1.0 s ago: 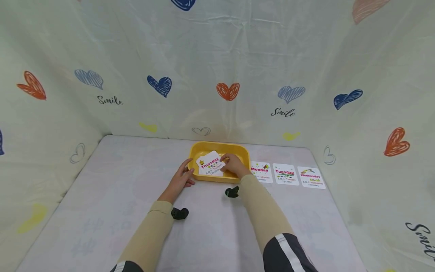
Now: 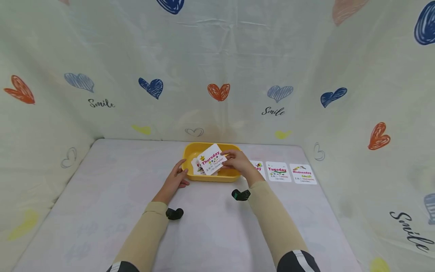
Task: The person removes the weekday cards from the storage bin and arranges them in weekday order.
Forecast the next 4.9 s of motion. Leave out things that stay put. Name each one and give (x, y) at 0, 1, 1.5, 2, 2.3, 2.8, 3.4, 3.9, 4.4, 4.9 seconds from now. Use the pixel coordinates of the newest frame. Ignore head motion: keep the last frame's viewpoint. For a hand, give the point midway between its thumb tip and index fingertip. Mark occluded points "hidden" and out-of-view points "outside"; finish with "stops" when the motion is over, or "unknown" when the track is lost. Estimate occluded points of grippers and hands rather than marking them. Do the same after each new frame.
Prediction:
Thursday card: (212, 159) (240, 170) (254, 183) (259, 192) stops
right hand: (219, 160) (250, 175) (264, 190) (269, 198) (267, 200) (267, 203) (266, 203) (267, 203) (268, 203) (247, 181)

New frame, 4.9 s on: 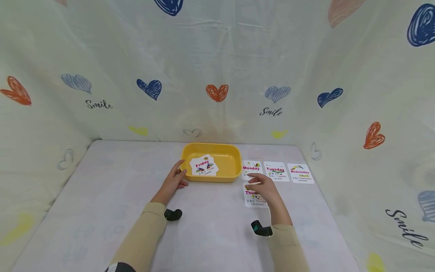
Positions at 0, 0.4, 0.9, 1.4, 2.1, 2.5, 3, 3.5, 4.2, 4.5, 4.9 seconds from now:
Friday card: (203, 165) (203, 165) (203, 165) (203, 165) (202, 166) (202, 166) (203, 164) (205, 163) (213, 160) (223, 159) (236, 162)
right hand: (245, 181) (228, 169) (214, 164) (208, 165) (207, 168) (209, 169) (209, 167) (212, 165) (222, 163) (233, 163) (248, 168)

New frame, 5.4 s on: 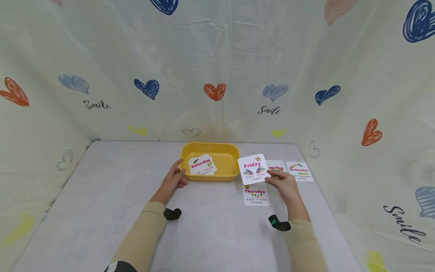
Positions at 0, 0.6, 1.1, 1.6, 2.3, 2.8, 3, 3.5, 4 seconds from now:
Friday card: (254, 169) (269, 187) (280, 193) stops
right hand: (266, 177) (280, 196) (291, 201) (293, 203) (294, 204) (294, 205) (289, 197) (257, 182) (231, 172)

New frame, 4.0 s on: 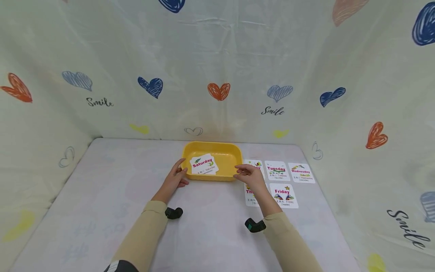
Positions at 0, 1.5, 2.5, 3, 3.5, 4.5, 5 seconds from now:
Saturday card: (203, 164) (201, 164) (199, 163) (206, 160) (218, 161) (254, 177) (271, 186)
right hand: (233, 172) (205, 167) (204, 164) (213, 160) (227, 161) (266, 178) (282, 186)

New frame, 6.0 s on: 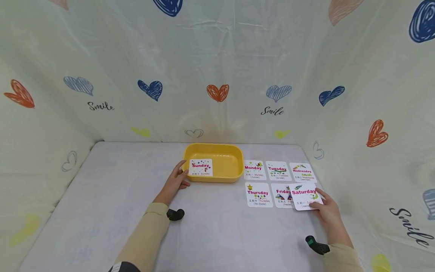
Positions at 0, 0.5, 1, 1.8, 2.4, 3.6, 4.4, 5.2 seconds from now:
right hand: (313, 198) (322, 199) (321, 199) (318, 198) (318, 200) (250, 169) (212, 163) (205, 166)

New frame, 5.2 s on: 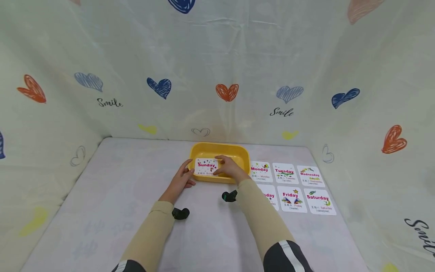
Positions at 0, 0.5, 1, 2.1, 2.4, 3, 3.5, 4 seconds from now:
Sunday card: (207, 167) (207, 167) (207, 167) (214, 160) (218, 158) (231, 170) (244, 186) (257, 200)
right hand: (211, 166) (212, 167) (213, 166) (221, 156) (226, 152) (238, 165) (251, 180) (265, 193)

